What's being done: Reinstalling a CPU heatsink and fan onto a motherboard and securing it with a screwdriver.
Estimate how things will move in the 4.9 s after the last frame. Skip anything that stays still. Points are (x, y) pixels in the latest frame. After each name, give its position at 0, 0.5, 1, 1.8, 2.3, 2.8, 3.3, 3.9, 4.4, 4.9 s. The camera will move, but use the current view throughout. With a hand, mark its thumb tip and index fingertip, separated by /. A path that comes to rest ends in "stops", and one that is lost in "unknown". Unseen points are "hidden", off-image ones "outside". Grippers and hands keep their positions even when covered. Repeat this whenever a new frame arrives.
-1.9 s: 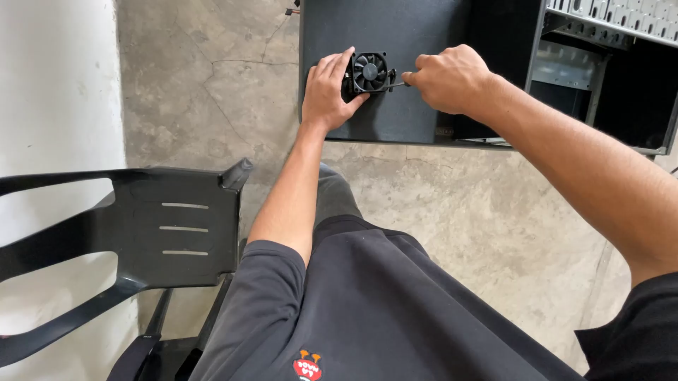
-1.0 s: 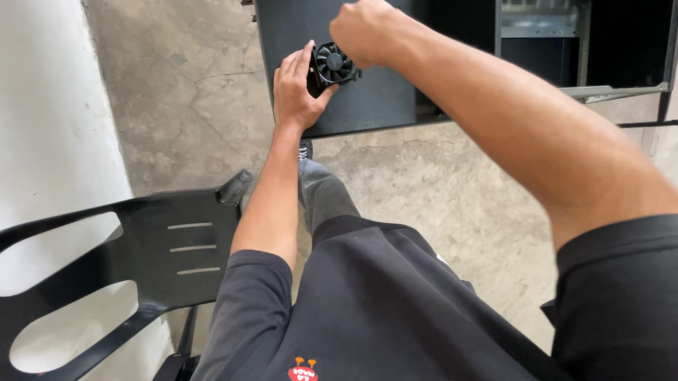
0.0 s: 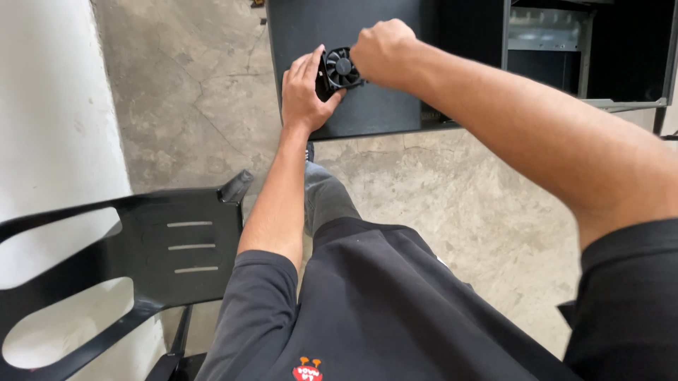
CPU heatsink with black fan: (339, 69) (339, 69) (336, 69) (330, 71) (332, 70) (326, 75) (333, 75) (334, 76) (340, 70) (344, 67)
yellow-handled screwdriver: hidden hidden hidden (396, 55) (393, 59) (376, 61) (400, 70) (398, 72) (390, 70) (382, 73)
right hand: (377, 94)/(374, 63) (373, 61)/(370, 65) (363, 67)/(367, 75) (357, 72)/(356, 78) (361, 85)/(357, 88) (343, 90)/(337, 71) (353, 72)/(356, 81) (354, 77)/(359, 90) (384, 89)/(380, 93) (394, 77)/(389, 76)

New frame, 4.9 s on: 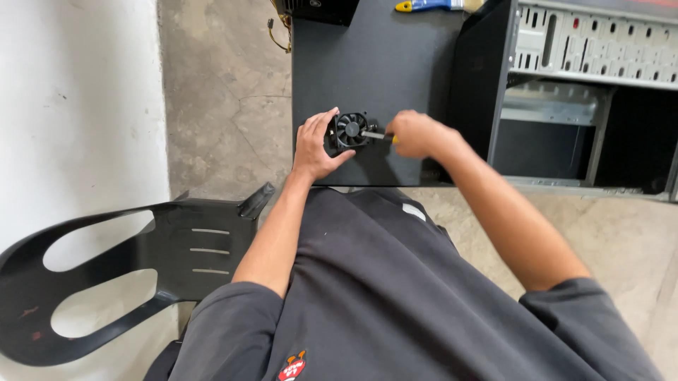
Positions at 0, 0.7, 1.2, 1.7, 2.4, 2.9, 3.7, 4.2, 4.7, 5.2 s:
CPU heatsink with black fan: (351, 130) (353, 130) (352, 130) (352, 130) (346, 131) (343, 131) (348, 132) (383, 106) (380, 104) (374, 104)
yellow-handled screwdriver: (386, 137) (385, 136) hidden hidden hidden hidden (405, 94) (430, 90) stops
left hand: (356, 154)/(336, 109) (355, 152)/(343, 114) (356, 152)/(342, 113) (354, 152)/(342, 113) (354, 152)/(341, 114) (354, 152)/(342, 113) (347, 151)/(338, 113) (383, 126)/(384, 78) (359, 100)/(355, 80) (355, 96)/(353, 80)
right hand: (395, 143)/(393, 139) (398, 134)/(408, 134) (387, 133)/(398, 138) (387, 131)/(399, 139) (374, 130)/(386, 138) (364, 135)/(371, 133) (411, 99)/(418, 105) (404, 96)/(406, 87) (396, 104)/(400, 94) (392, 107)/(397, 96)

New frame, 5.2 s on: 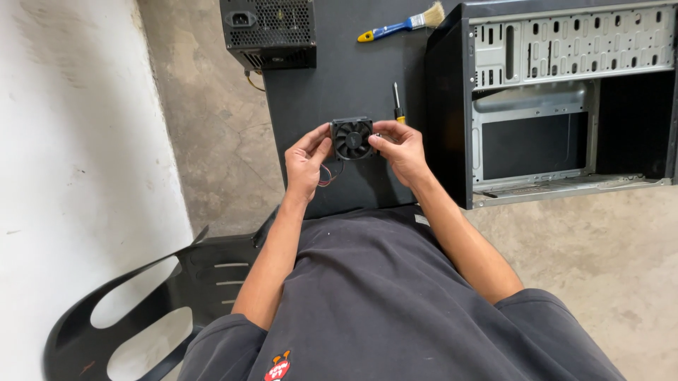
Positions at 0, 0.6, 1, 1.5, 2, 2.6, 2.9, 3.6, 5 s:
CPU heatsink with black fan: (353, 139) (351, 98) (363, 71) stops
black plastic retention bracket: hidden hidden outside outside outside outside outside hidden (322, 130)
black plastic retention bracket: hidden hidden outside outside outside outside outside hidden (367, 163)
left hand: (330, 138)/(327, 123) (333, 97)/(331, 89) (346, 76)/(333, 67) (337, 122)/(318, 109) (357, 152)/(298, 158) (362, 155)/(301, 159) (363, 157)/(300, 160) (364, 157)/(302, 159) (325, 136)/(324, 128)
right hand: (369, 139)/(374, 126) (365, 86)/(371, 86) (371, 59)/(387, 46) outside outside outside outside outside (359, 126)/(360, 111)

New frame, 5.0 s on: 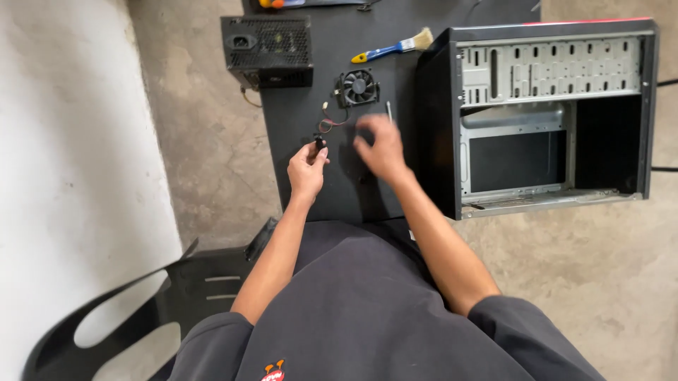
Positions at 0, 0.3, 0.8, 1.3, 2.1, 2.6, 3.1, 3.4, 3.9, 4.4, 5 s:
CPU heatsink with black fan: (358, 87) (358, 88) (350, 97) (348, 120) (368, 187) (363, 187) (346, 188) (336, 190) (337, 203) (329, 225) (329, 212)
black plastic retention bracket: (319, 144) (310, 144) (298, 129) (296, 122) (353, 164) (353, 159) (353, 155) (341, 156) (345, 169) (345, 196) (337, 181)
left hand: (325, 150)/(323, 143) (310, 155)/(303, 138) (297, 145)/(291, 132) (282, 138)/(274, 112) (309, 209)/(294, 179) (298, 214)/(293, 197) (329, 217)/(296, 187) (329, 217)/(285, 183) (329, 232)/(289, 194) (316, 259)/(276, 217) (319, 240)/(279, 204)
right hand: (357, 141)/(358, 126) (351, 90)/(376, 72) (355, 89)/(363, 79) (357, 113)/(359, 97) (392, 177)/(384, 146) (385, 181)/(382, 148) (381, 181)/(380, 144) (366, 187)/(371, 151) (356, 216)/(373, 172) (353, 245)/(373, 205) (344, 229)/(361, 184)

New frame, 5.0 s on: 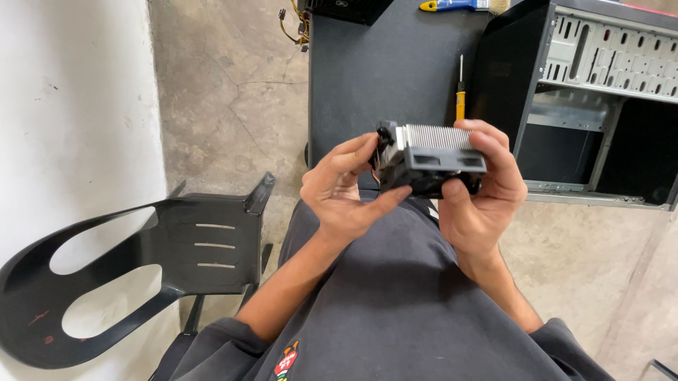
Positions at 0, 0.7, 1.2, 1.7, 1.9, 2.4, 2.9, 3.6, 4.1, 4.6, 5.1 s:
CPU heatsink with black fan: (434, 161) (351, 125) (338, 131) (366, 144) (367, 146) (358, 148) (369, 162) (385, 168) (381, 163) (361, 125) (374, 120)
black plastic retention bracket: (386, 139) hidden hidden hidden hidden hidden hidden hidden hidden (333, 104) (328, 100)
black plastic retention bracket: (407, 137) (407, 137) (398, 140) (428, 133) (429, 140) (449, 180) (451, 205) (448, 177) (435, 164) (397, 124) (413, 106)
left hand: (409, 192)/(371, 142) (333, 136)/(322, 124) (314, 147)/(315, 137) (332, 152)/(337, 142) (331, 155)/(338, 146) (325, 152)/(331, 143) (339, 162)/(343, 150) (355, 165)/(356, 147) (352, 163)/(351, 143) (344, 133)/(327, 112) (354, 144)/(318, 104)
right hand: (445, 183)/(474, 136) (410, 106)/(413, 90) (398, 147)/(407, 141) (432, 151)/(440, 146) (432, 160)/(446, 132) (445, 193)/(455, 168) (439, 213)/(442, 171) (441, 191)/(454, 150) (432, 181)/(441, 149) (405, 130)/(402, 114) (397, 138)/(416, 97)

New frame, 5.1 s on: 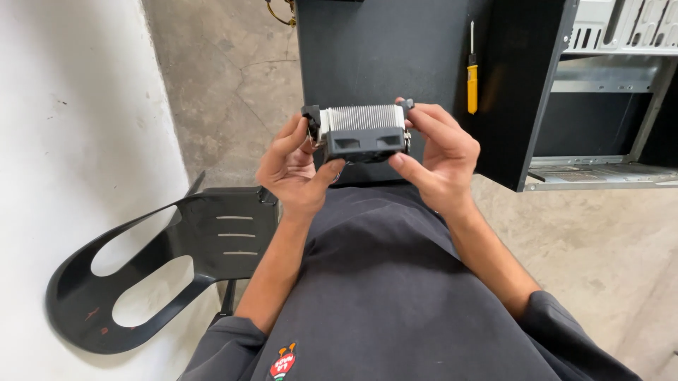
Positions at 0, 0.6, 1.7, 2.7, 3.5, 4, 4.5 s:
CPU heatsink with black fan: (363, 133) (342, 54) (345, 30) stops
black plastic retention bracket: (311, 119) (315, 50) hidden hidden hidden hidden hidden
black plastic retention bracket: (407, 112) (369, 53) (371, 30) stops
left hand: (343, 163)/(301, 124) (330, 57)/(313, 44) (303, 30)/(302, 33) (394, 207)/(380, 207) (397, 218)/(387, 216) (396, 192)/(387, 188) (503, 106)/(510, 70)
right hand: (388, 156)/(407, 107) (363, 50)/(365, 44) (414, 61)/(412, 46) outside outside outside outside

